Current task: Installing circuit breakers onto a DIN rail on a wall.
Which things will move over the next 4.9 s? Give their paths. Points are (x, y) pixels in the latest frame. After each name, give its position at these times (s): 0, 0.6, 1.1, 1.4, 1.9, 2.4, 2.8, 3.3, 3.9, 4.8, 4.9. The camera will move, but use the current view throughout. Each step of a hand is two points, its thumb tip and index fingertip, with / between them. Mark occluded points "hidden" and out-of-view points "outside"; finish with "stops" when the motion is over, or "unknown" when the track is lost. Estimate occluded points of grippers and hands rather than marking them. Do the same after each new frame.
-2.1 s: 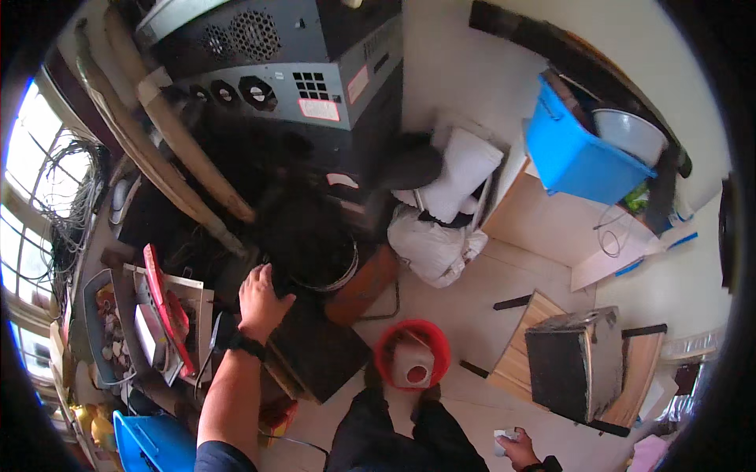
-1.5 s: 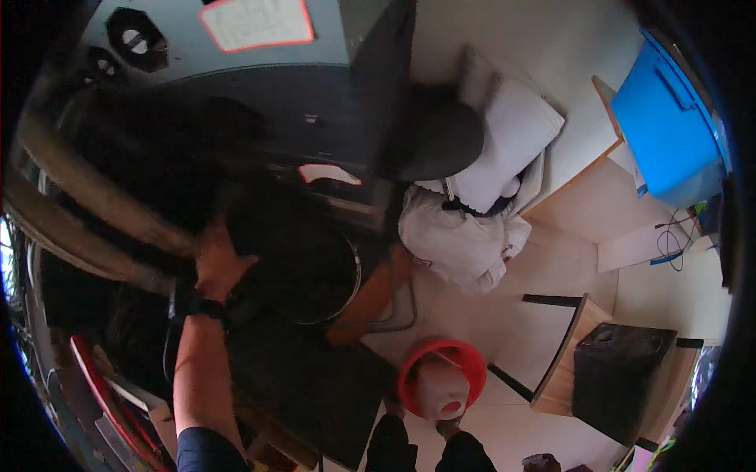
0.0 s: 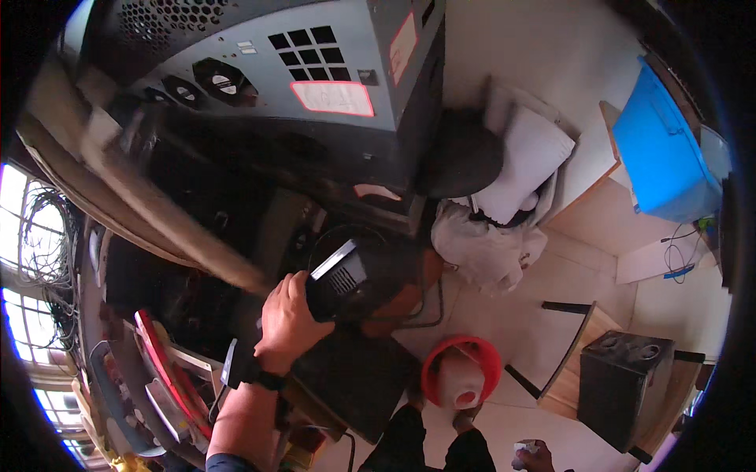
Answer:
black appliance with cord: (352, 278) (322, 253) (471, 311) (503, 314) (496, 307) (488, 297) (478, 292) (471, 294) stops
wooden plank with paper label: (154, 212) (154, 212) (154, 212) (154, 212) (154, 212) (154, 212) (154, 212) (154, 212) (266, 254) (260, 199) (274, 198)
white circuit breaker: (524, 452) (524, 462) (532, 466) outside hidden hidden hidden (538, 444) (535, 432) stops
left hand: (326, 318)/(302, 273) (310, 298)/(275, 254) (436, 343)/(428, 299) (479, 338)/(482, 302) (479, 327)/(485, 302) (475, 310)/(478, 281) (461, 306)/(462, 283) (342, 300)/(333, 294) (301, 260)/(287, 262) (237, 199)/(227, 193) (268, 194)/(259, 189)
right hand: (521, 451)/(520, 441) (526, 456)/(519, 460) (527, 466)/(533, 459) outside (536, 471)/outside (532, 465)/(524, 469) (532, 458)/(528, 463) (535, 438)/(535, 444) (533, 427)/(528, 430) (533, 429)/(533, 421) (534, 430)/(532, 421)

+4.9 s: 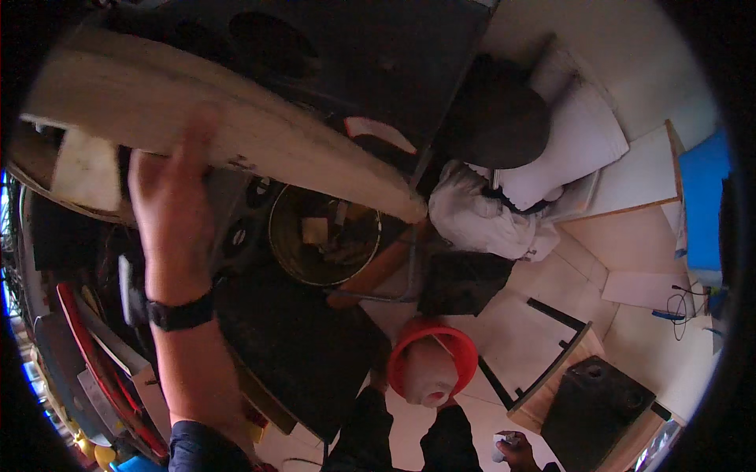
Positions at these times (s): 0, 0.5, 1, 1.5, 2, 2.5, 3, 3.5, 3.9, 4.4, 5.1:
wooden plank with paper label: (219, 124) (288, 115) (332, 120) (289, 118) stops
white circuit breaker: (504, 445) (501, 447) (500, 440) (467, 340) (412, 252) (395, 258) (478, 238) (503, 228) (496, 232) stops
left hand: (196, 116)/(190, 108) (347, 162)/(334, 141) (371, 193)/(361, 180) (323, 265)/(322, 258) (328, 267)/(321, 263) (349, 289)/(335, 293) (322, 244)/(314, 240) (334, 227)/(331, 221) unknown
right hand: (501, 445)/(500, 435) (500, 446)/(500, 436) (488, 447)/(492, 430) (459, 350)/(473, 329) (409, 256)/(419, 235) (390, 265)/(397, 244) (477, 231)/(483, 222) (505, 219)/(508, 210) (498, 222)/(499, 213) stops

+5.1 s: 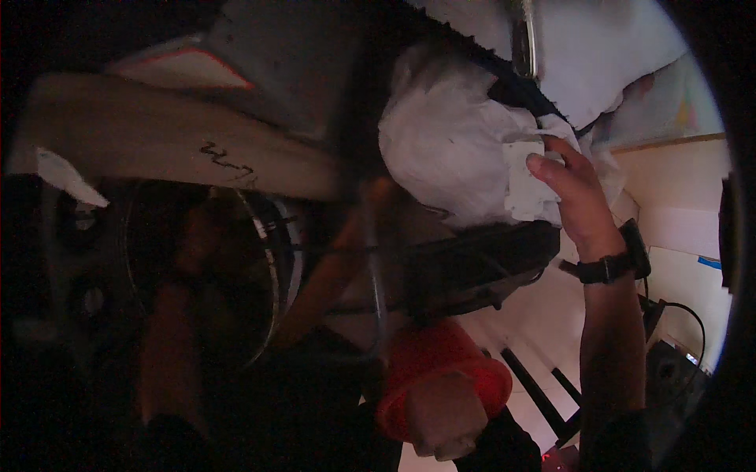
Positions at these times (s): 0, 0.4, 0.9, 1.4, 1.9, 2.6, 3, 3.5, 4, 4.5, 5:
white circuit breaker: (528, 179) (507, 175) (531, 437) hidden hidden hidden hidden hidden hidden hidden hidden
white circuit breaker: hidden (180, 251) outside hidden hidden hidden hidden hidden hidden hidden hidden
left hand: (224, 220)/(224, 215) (191, 286)/(177, 271) unknown
right hand: (534, 159)/(525, 143) (507, 159)/(511, 146) (544, 456)/(530, 386) unknown

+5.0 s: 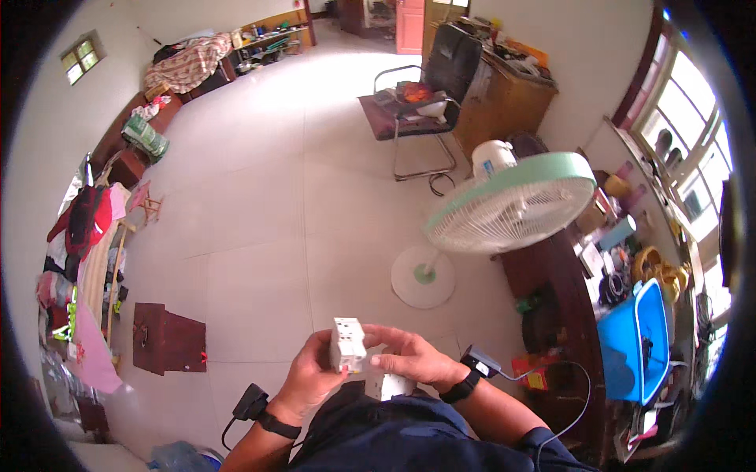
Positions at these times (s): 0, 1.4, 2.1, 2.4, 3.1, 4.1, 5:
white circuit breaker: (390, 386) (263, 150) (250, 109) (262, 87) (293, 50) (352, 25) (404, 16)
white circuit breaker: (347, 345) (214, 141) (222, 103) (240, 85) (283, 50) (348, 27) (401, 18)
left hand: (354, 370)/(346, 335) (215, 147)/(211, 140) (221, 105)/(222, 104) (238, 86)/(239, 87) (281, 50)/(283, 51) (346, 26)/(348, 29) (399, 17)/(402, 20)
right hand: (373, 366)/(359, 333) (268, 137)/(262, 143) (257, 100)/(251, 104) (270, 80)/(264, 85) (290, 48)/(298, 50) (347, 27)/(355, 24) (399, 16)/(405, 16)

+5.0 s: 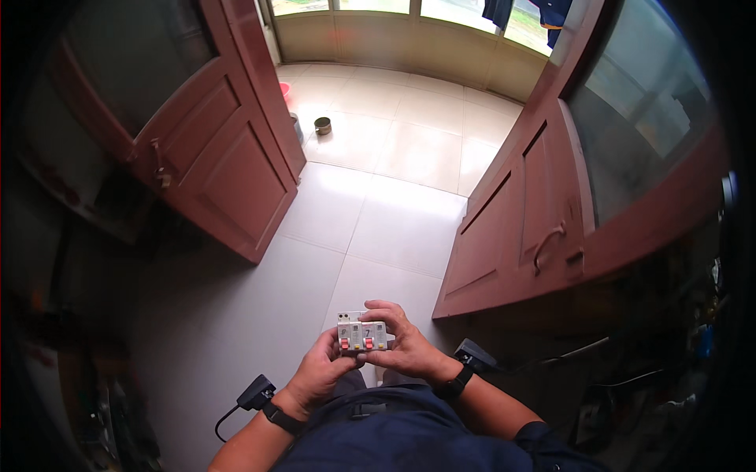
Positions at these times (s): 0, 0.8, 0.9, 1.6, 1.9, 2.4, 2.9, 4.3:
white circuit breaker: (373, 334) (395, 135) (400, 122) (429, 58) (450, 51) (491, 48) (532, 62) (640, 135)
white circuit breaker: (350, 333) (380, 139) (387, 125) (420, 60) (443, 54) (485, 47) (529, 61) (640, 134)
left hand: (359, 357)/(354, 329) (376, 146)/(381, 144) (381, 126)/(386, 129) (417, 52)/(421, 64) (440, 47)/(443, 58) (478, 42)/(479, 51) (526, 57)/(527, 67) (636, 131)/(638, 132)
right hand: (362, 359)/(361, 318) (378, 144)/(391, 127) (387, 130)/(398, 114) (419, 60)/(428, 53) (441, 53)/(451, 48) (482, 47)/(492, 45) (524, 59)/(535, 61) (642, 132)/(641, 141)

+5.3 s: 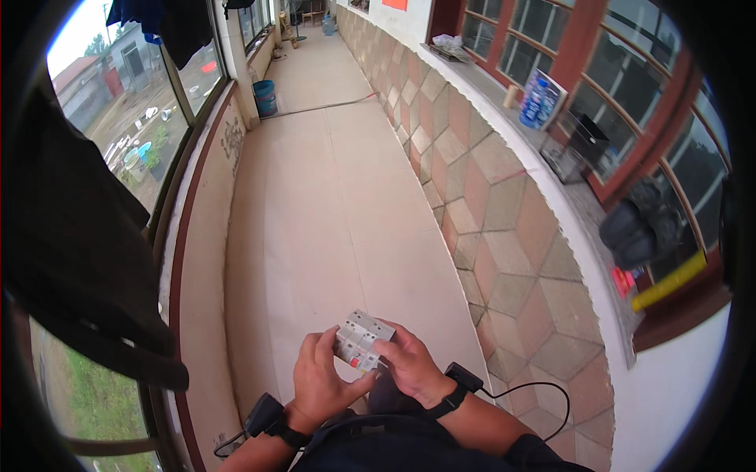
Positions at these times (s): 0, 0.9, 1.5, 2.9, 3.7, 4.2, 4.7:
white circuit breaker: (371, 343) (298, 125) (311, 79) (330, 38) (326, 29) (322, 24) (320, 21)
white circuit breaker: (353, 336) (287, 118) (303, 79) (325, 37) (322, 28) (319, 24) (317, 21)
left hand: (367, 370)/(338, 328) (290, 127)/(282, 105) (301, 82)/(299, 80) (325, 37)/(324, 37) (322, 27)/(321, 29) (319, 22)/(318, 25) (315, 20)/(315, 23)
right hand: (376, 344)/(368, 323) (300, 114)/(295, 119) (312, 72)/(309, 78) (330, 35)/(326, 38) (326, 26)/(325, 30) (322, 22)/(321, 25) (319, 20)/(319, 23)

